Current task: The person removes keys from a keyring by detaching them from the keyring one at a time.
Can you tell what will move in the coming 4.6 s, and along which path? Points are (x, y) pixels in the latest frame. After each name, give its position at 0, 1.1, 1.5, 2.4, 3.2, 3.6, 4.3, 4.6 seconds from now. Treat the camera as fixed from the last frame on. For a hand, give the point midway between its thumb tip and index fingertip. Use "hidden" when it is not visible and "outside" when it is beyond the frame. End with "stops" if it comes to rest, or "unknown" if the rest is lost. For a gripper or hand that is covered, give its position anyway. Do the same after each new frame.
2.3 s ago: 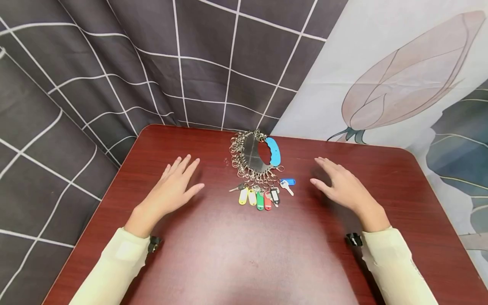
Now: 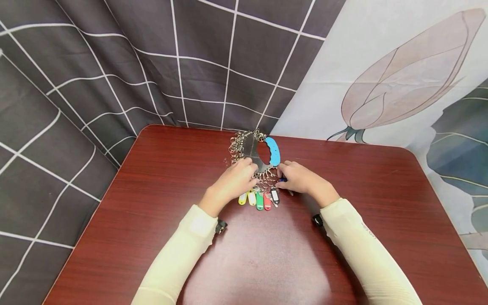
key with blue tag: (283, 180) (284, 183) (283, 183) (275, 179) (277, 178) (275, 178) stops
left hand: (260, 177) (277, 181) (276, 178) (276, 172) (275, 176) (277, 171) stops
right hand: (283, 182) (284, 178) (282, 176) (282, 172) (281, 170) (280, 170) (281, 166) (283, 167)

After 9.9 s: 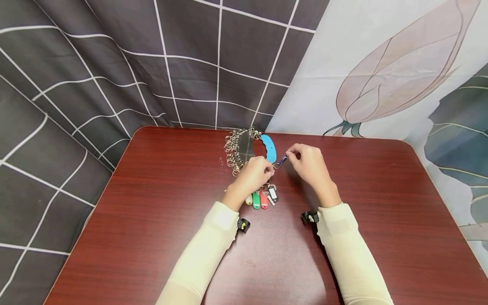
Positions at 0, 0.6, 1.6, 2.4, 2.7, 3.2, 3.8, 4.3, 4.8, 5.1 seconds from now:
key with blue tag: (283, 161) (287, 162) (325, 148) (354, 141) (354, 144) hidden hidden (328, 146) stops
left hand: (276, 174) (279, 173) (254, 171) (232, 172) (228, 177) (227, 174) (229, 174) (237, 175) (246, 175) (251, 177)
right hand: (291, 152) (297, 153) (336, 141) (367, 137) (362, 138) (338, 139) (327, 140) (297, 153) (277, 179) (273, 188)

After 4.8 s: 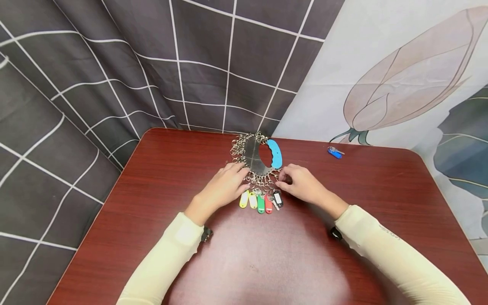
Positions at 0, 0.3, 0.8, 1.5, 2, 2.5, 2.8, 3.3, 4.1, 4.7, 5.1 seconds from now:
key with black tag: (278, 198) (278, 198) (278, 197) (282, 184) (277, 181) (275, 181) stops
left hand: (252, 178) (257, 180) (262, 183) (274, 184) (275, 178) stops
right hand: (282, 183) (278, 192) (282, 191) (284, 180) (282, 174) (277, 173) stops

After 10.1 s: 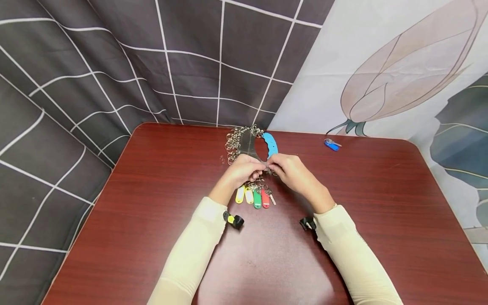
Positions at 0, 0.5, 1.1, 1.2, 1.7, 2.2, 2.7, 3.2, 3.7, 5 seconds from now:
key with black tag: (268, 172) (267, 172) (268, 172) (268, 172) (267, 172) (268, 172) (267, 172) (268, 172) (268, 171) (279, 166)
left hand: (269, 170) (268, 169) (267, 170) (268, 171) (267, 172) (268, 172) (268, 173) (268, 173) (268, 174) (276, 178)
right hand: (271, 167) (270, 168) (272, 167) (273, 167) (272, 167) (272, 168) (270, 169) (271, 168) (272, 167) (286, 157)

